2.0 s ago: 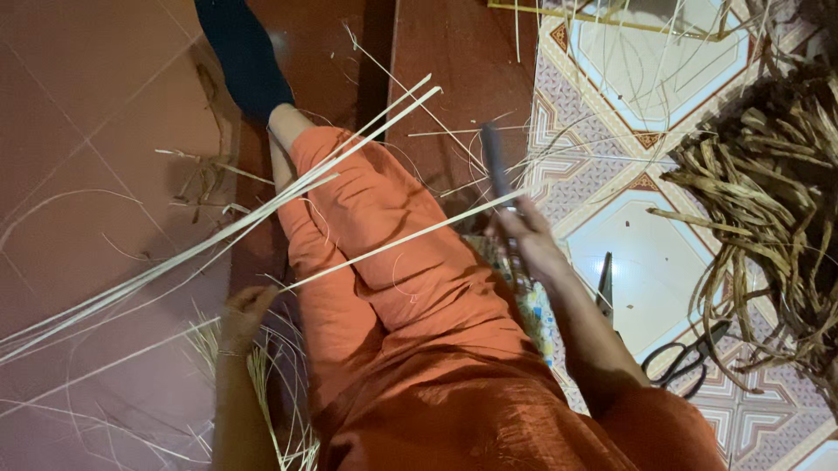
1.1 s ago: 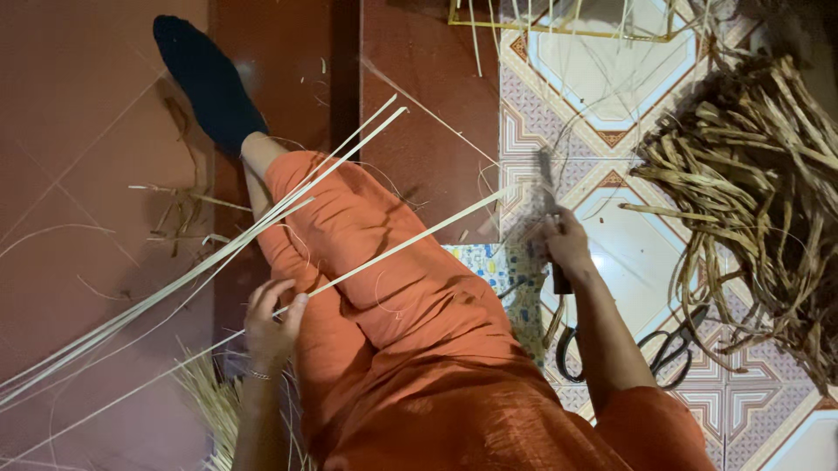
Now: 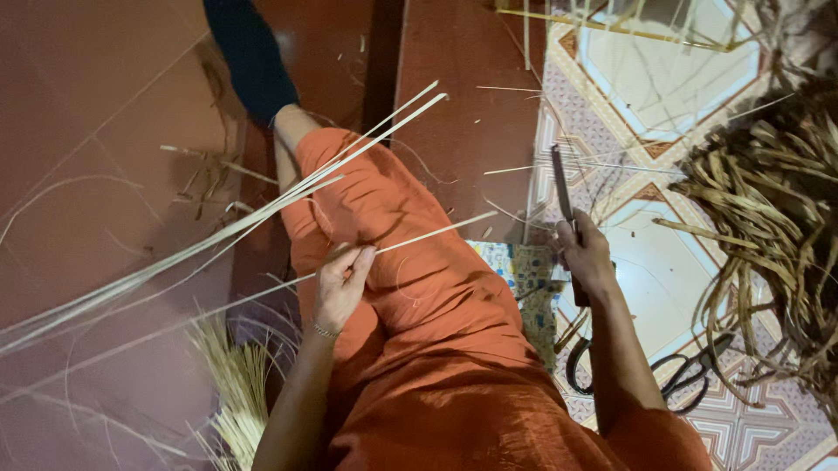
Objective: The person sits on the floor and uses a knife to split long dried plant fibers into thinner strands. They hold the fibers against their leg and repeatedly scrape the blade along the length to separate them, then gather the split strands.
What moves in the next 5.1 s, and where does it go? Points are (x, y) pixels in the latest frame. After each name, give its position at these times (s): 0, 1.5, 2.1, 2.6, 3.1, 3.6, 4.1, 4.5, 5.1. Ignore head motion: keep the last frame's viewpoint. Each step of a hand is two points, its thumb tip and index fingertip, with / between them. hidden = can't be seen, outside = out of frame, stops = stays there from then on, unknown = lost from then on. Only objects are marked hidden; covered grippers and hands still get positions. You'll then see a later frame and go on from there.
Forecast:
broad knife with wooden handle: (568, 222) (488, 252) (482, 249) (514, 206) (477, 223) (464, 237) (491, 254) (503, 244) (516, 232)
long pale fiber strip: (255, 297) (234, 313) (226, 319) (219, 303) stops
long pale fiber strip: hidden hidden hidden hidden (136, 249) (195, 282) (228, 286) (222, 280) (209, 250)
left hand: (374, 246)/(373, 249) (388, 264)/(393, 261) (435, 242)/(436, 239) (400, 187)/(395, 170) (318, 153)/(321, 151) (409, 227)/(412, 224) (440, 241)/(439, 239) (429, 221)/(434, 218) (345, 168)/(345, 158)
right hand: (557, 220)/(558, 208) (500, 243)/(469, 248) (505, 235)/(466, 247) (531, 189)/(495, 182) (489, 213)/(460, 194) (482, 223)/(440, 213) (512, 239)/(462, 230) (522, 230)/(472, 219) (535, 209)/(493, 207)

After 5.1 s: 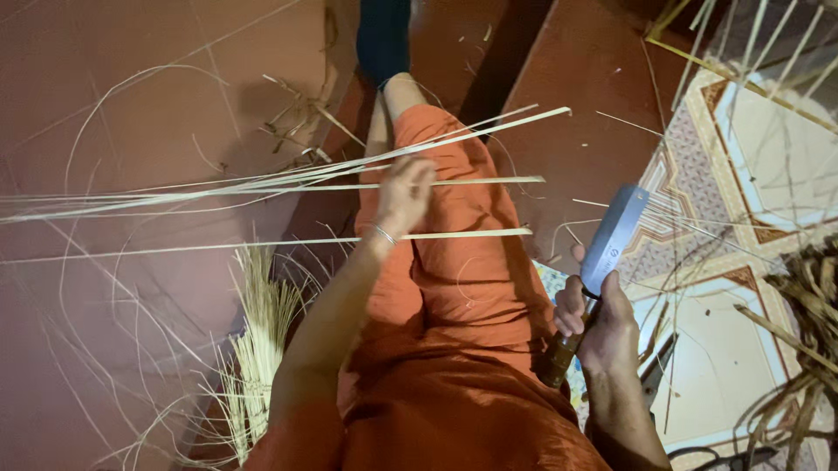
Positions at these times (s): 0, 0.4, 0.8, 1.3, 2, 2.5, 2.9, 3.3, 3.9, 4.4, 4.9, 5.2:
broad knife with wooden handle: (592, 284) (574, 273) (565, 273) (575, 268) (536, 302) (561, 316) (562, 319) (565, 321) (562, 327) (558, 331) (556, 332) (551, 335)
long pale fiber strip: (275, 177) (275, 177) (275, 175) (296, 233) (283, 270) (291, 271) (290, 272) (291, 273) (294, 276) (294, 280) (294, 283) (294, 292)
left hand: (439, 163)/(443, 153) (389, 131)/(389, 124) (405, 118)/(406, 117) (402, 224)/(399, 224) (501, 291)/(499, 277) (521, 291)/(523, 287) (522, 296)/(520, 291) (523, 298)/(523, 292) (522, 304)/(520, 298) (518, 307)/(519, 303) (520, 315)/(516, 312) (520, 318)/(517, 316)
right hand: (621, 269)/(574, 250) (598, 260)/(554, 242) (591, 256)/(549, 238) (605, 261)/(566, 256) (562, 299)/(516, 280) (588, 321)/(532, 284) (588, 325)/(535, 286) (589, 329)/(535, 287) (588, 337)/(533, 294) (582, 342)/(527, 303) (579, 344)/(530, 327) (575, 342)/(531, 329)

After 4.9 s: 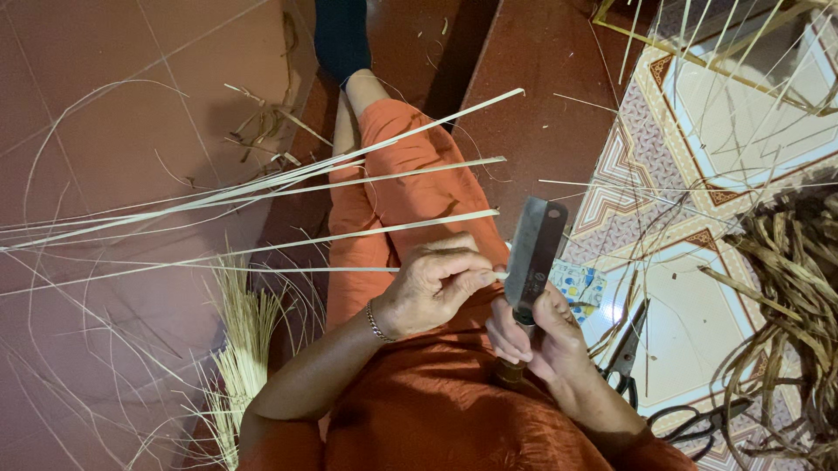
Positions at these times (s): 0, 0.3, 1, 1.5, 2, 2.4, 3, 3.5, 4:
broad knife with wooden handle: (528, 289) (524, 293) (521, 285) (526, 288) (509, 289) (524, 293) (512, 291) (503, 291) (517, 274)
long pale fiber strip: (268, 271) (269, 281) (273, 257) (275, 282) (277, 292) (284, 286) (286, 290) (299, 301) (306, 274)
left hand: (493, 277)/(489, 275) (493, 280)/(490, 280) (478, 277)/(475, 276) (490, 289)/(487, 291) (489, 285)/(486, 288) (480, 288)/(471, 293) (485, 284)/(475, 270) (531, 302)/(532, 287) (505, 280)/(504, 277)
right hand: (551, 297)/(504, 288) (547, 296)/(504, 290) (546, 282)/(487, 267) (545, 297)/(487, 289) (531, 292)/(492, 291) (545, 292)/(484, 275) (534, 289)/(494, 294) (524, 290)/(500, 306) (539, 262)/(511, 282)

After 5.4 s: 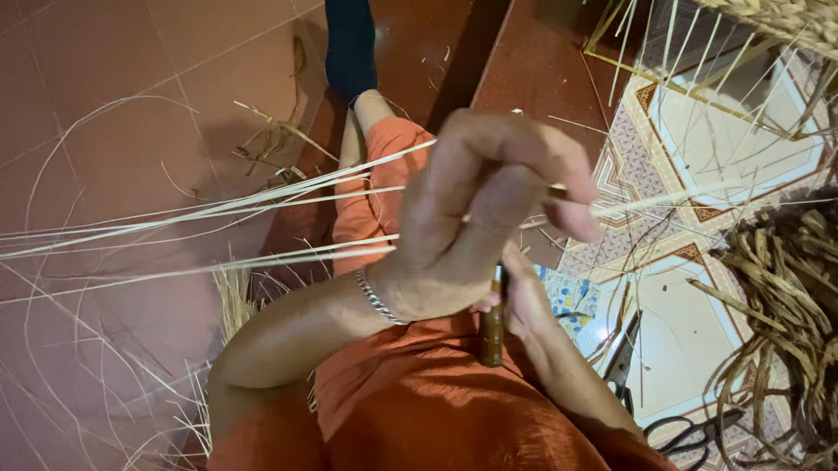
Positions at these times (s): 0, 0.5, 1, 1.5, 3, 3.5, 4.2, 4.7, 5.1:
broad knife with wooden handle: (492, 281) (499, 244) (574, 227) (744, 234) (505, 216) (629, 209) (559, 201) (447, 231) (449, 237)
long pale fiber strip: (386, 249) (430, 230) (482, 202) (451, 189) (512, 183) (432, 191) (458, 172) (465, 202) (521, 187)
left hand: (527, 167)/(547, 161) (556, 227)/(541, 195) (406, 120)/(425, 130) outside (519, 158)/(508, 153) (153, 75)/(191, 90) (123, 37)/(210, 61) outside (561, 32)/(593, 1)
right hand: (509, 238)/(485, 245) (507, 227)/(492, 239) (592, 202)/(564, 211) (778, 212)/(730, 208) (511, 191)/(495, 203) (658, 180)/(615, 190) (580, 182)/(543, 173) (451, 200)/(436, 226) (442, 209)/(434, 238)

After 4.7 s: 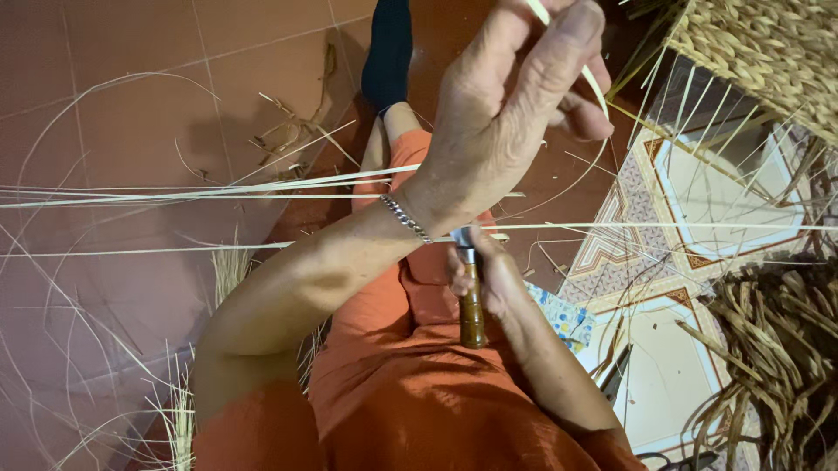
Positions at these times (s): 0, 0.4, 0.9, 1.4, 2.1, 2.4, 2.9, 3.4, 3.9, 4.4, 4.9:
broad knife with wooden handle: (466, 251) (466, 258) (534, 245) (528, 300) (537, 310) (525, 314) (476, 328) (503, 316) (466, 328) (490, 321) (478, 323)
long pale fiber strip: (504, 226) (552, 220) (503, 223) (517, 287) (529, 292) (524, 294) (498, 308) (495, 298) (483, 303) (487, 299) (483, 295)
left hand: (564, 46)/(587, 42) (630, 102)/(653, 82) (505, 203)/(499, 196) (468, 289)/(471, 293) (432, 295)/(428, 296) (428, 306)/(421, 313) (457, 316)/(448, 320) (414, 313)/(409, 323) (451, 314)/(440, 321) (408, 324)/(402, 329) (405, 319)/(400, 320)
right hand: (475, 224)/(457, 245) (463, 231)/(452, 256) (555, 219)/(521, 220) (548, 294)/(494, 281) (557, 297)/(519, 292) (542, 302)/(501, 290) (490, 318)/(458, 317) (512, 304)/(476, 296) (475, 319)/(452, 320) (501, 307)/(466, 300) (483, 312)/(456, 309)

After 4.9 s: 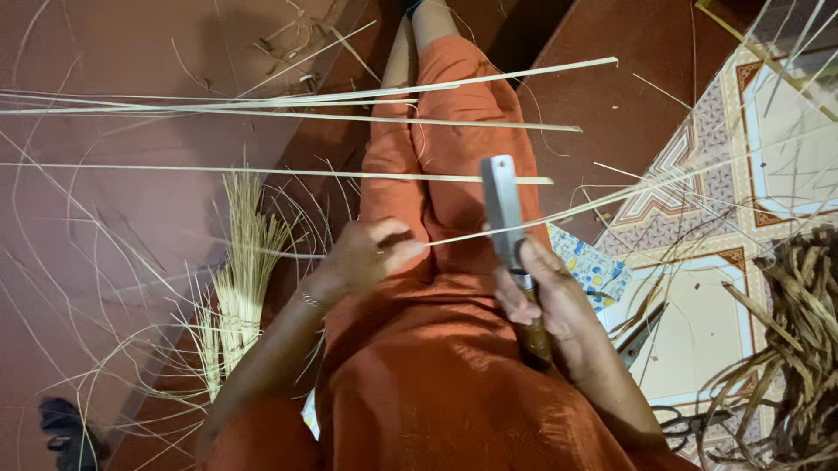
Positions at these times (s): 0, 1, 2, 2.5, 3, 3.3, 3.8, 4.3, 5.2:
broad knife with wooden handle: (515, 260) (504, 253) (478, 240) (432, 237) (389, 259) (380, 262) (550, 272) (631, 222) (648, 236)
long pale fiber strip: (524, 225) (507, 216) (570, 151) (594, 84) (508, 144) (474, 168) (433, 197) (432, 153) (525, 143)
left hand: (420, 249)/(414, 249) (397, 249)/(378, 261) (521, 175)/(521, 176) (557, 114)/(547, 116) unknown
right hand: (523, 247)/(487, 240) (517, 231)/(475, 224) (473, 214)/(461, 245) (418, 217)/(408, 241) (378, 256)/(382, 244) (380, 264)/(376, 246) (568, 270)/(529, 239) (663, 204)/(622, 207) (688, 224)/(646, 193)

